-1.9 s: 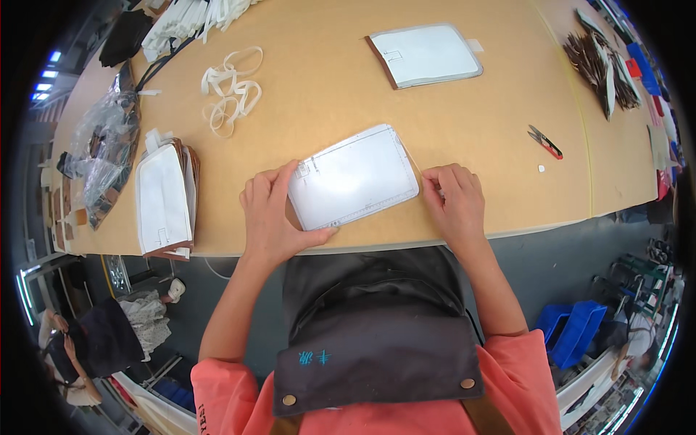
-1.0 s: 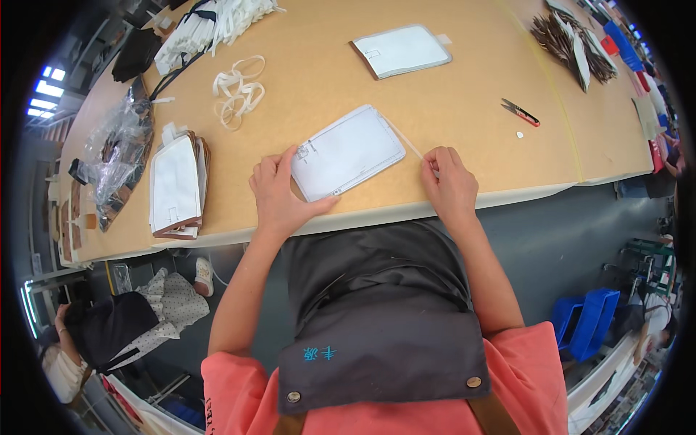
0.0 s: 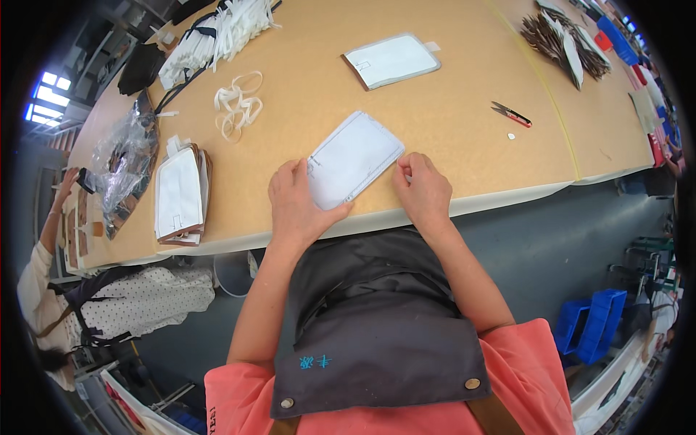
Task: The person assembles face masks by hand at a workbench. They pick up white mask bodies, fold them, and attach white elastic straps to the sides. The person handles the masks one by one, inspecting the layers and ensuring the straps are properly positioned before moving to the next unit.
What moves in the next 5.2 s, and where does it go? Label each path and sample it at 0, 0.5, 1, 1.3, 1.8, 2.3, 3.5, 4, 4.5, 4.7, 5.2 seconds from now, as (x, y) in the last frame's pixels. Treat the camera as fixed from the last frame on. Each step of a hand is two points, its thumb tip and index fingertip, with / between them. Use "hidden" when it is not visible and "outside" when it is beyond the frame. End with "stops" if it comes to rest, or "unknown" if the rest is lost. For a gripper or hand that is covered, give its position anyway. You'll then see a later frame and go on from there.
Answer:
white rounded template with pink back: (352, 160) (354, 148) (357, 148) (360, 151) (365, 140) (367, 144) (343, 154) stops
narrow white tape strip: (401, 159) (395, 163) (395, 162) (395, 163) (385, 173) (374, 198) (374, 198) (400, 190) (376, 204) (371, 202) (394, 190)
left hand: (344, 205)/(305, 159) (373, 176)/(338, 130) (376, 169)/(360, 126) (379, 167)/(368, 129) (393, 158)/(358, 119) (390, 169)/(360, 112) (356, 199)/(354, 167) (383, 200)/(386, 178) (348, 229)/(357, 220) (334, 227)/(344, 223) (358, 210)/(378, 222)
right hand: (400, 169)/(405, 167) (397, 170)/(403, 167) (397, 169)/(402, 167) (396, 171)/(401, 168) (387, 181)/(391, 178) (424, 170)/(427, 144) (398, 174)/(358, 122) stops

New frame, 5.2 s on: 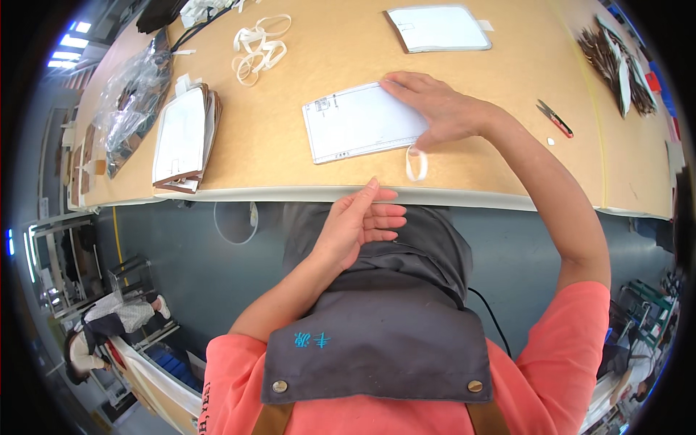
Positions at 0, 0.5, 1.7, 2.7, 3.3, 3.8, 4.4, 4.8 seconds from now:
white rounded template with pink back: (367, 121) (366, 122) (370, 118) (363, 113) (348, 116) (347, 116) (347, 119) (342, 116)
narrow white tape strip: (416, 165) (398, 177) (363, 154) (352, 147) (330, 150) (322, 150) (320, 150) hidden
left hand: (373, 179)/(392, 196) (395, 189)/(403, 191) (331, 161)/(323, 161) (326, 151)/(318, 152) (321, 155)/(313, 154) (321, 154)/(306, 141) (316, 153)/(301, 140) (331, 156)/(312, 81)
right hand: (418, 148)/(387, 82) (418, 147)/(387, 83) (424, 147)/(394, 80) (379, 151)/(369, 84) (350, 148)/(332, 91) (349, 150)/(332, 92) (353, 148)/(331, 93) (345, 151)/(326, 83)

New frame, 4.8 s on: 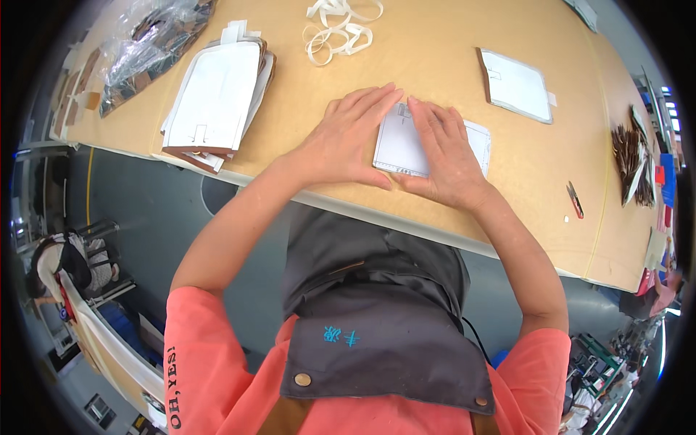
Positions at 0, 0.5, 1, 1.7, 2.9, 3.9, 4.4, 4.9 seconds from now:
white rounded template with pink back: (415, 142) (427, 145) (425, 145) (425, 146) (504, 172) (481, 221) (474, 225) (462, 221)
narrow white tape strip: hidden hidden hidden hidden (505, 183) (481, 248) (472, 256) (463, 231)
left hand: (388, 177)/(401, 95) (379, 173)/(400, 95) (375, 176)/(391, 96) (381, 173)/(400, 102) (469, 213)/(431, 68) (502, 251)/(469, 126) (490, 249)/(465, 129) (475, 204)/(448, 126)
right hand: (400, 176)/(411, 101) (424, 181)/(434, 106) (426, 186)/(436, 108) (424, 185)/(439, 106) (508, 216)/(520, 123) (471, 270)/(480, 180) (457, 277)/(472, 189) (457, 252)/(461, 178)

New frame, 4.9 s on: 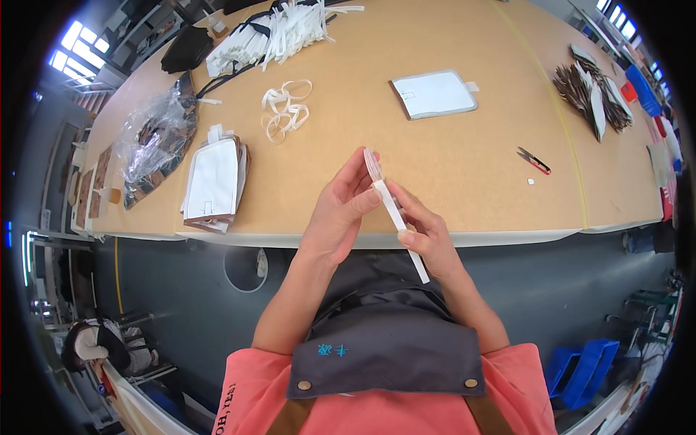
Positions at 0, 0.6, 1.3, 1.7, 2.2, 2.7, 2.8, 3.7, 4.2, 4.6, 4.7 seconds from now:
white rounded template with pink back: (395, 214) (395, 209) (457, 199) (497, 199) (515, 183) (487, 167) (475, 176) (376, 205) stops
narrow white tape strip: (399, 222) (395, 240) hidden hidden hidden (489, 175) (476, 180) hidden hidden hidden hidden
white panel with brown edge and tab: (434, 95) (434, 95) (434, 95) (434, 95) (408, 99) (358, 166) (362, 170) (353, 211) (358, 210) stops
left hand: (382, 193)/(366, 152) (382, 225)/(370, 142) (450, 223)/(416, 145) (424, 154)/(386, 106) (384, 95)/(369, 74) (328, 156)/(330, 140) (329, 166)/(330, 146) (313, 175)/(355, 187) (314, 170)/(362, 186) stops
right hand: (397, 239)/(387, 185) (406, 257)/(402, 186) (517, 210)/(453, 156) (546, 218)/(489, 165) (545, 208)/(501, 158) (509, 190)/(459, 130) (494, 199)/(441, 138) (394, 238)/(372, 193) stops

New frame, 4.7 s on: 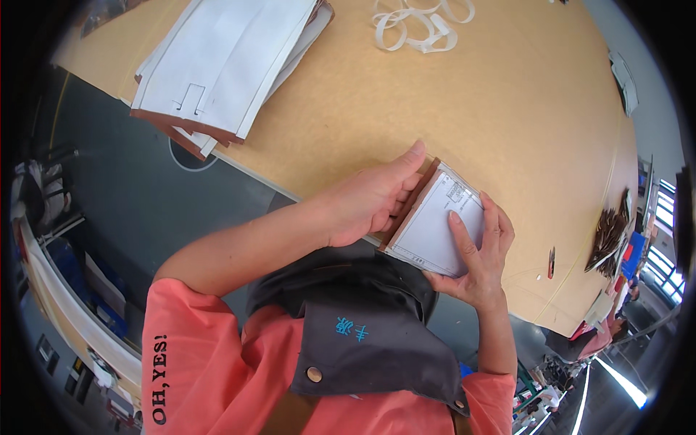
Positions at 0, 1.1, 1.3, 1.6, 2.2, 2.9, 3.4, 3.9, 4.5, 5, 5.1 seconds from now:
white panel with brown edge and tab: (413, 204) (412, 206) (412, 206) (412, 206) (412, 206) (412, 207) (410, 209) (412, 209) (409, 210) (425, 181) (425, 182)
left hand: (418, 139)/(445, 194) (423, 141)/(450, 196) (426, 139)/(449, 199) (426, 138)/(450, 196) (427, 139)/(450, 198) (429, 139)/(456, 192) (431, 140)/(459, 192) (433, 141)/(466, 186) (444, 146)/(469, 196) (441, 231)/(459, 204) (437, 237)/(459, 202)

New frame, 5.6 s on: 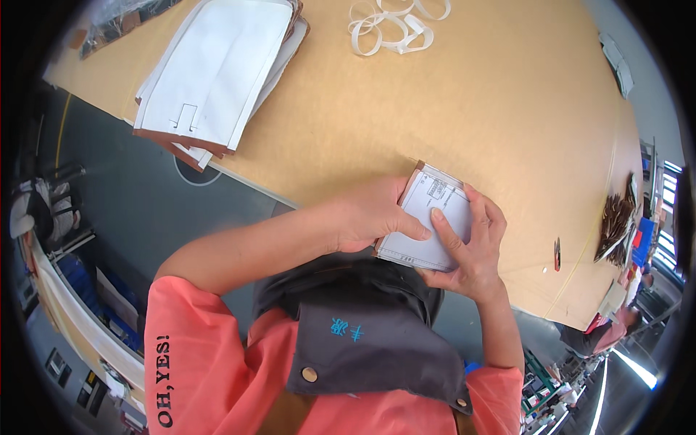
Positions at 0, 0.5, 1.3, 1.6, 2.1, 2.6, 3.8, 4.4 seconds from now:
white rounded template with pink back: (428, 222) (426, 222) (401, 210) (426, 231) (420, 248) (380, 231) (377, 227) (374, 224)
white panel with brown edge and tab: (410, 185) (423, 170) (470, 228) (463, 226) (453, 238) (450, 248) (446, 248) (444, 244)
left hand: (424, 239)/(449, 196) (428, 231)/(442, 198) (373, 225)/(367, 150) (366, 230)/(354, 150) (357, 248)/(355, 169) (349, 255)/(356, 179) (345, 242)/(354, 174) (341, 238)/(348, 166)
right hand: (423, 261)/(431, 213) (421, 268)/(429, 216) (488, 257)/(470, 234) (477, 261)/(453, 255) (480, 263)/(456, 257) (484, 260)/(461, 259) (483, 260)/(454, 252) (474, 261)/(452, 251)

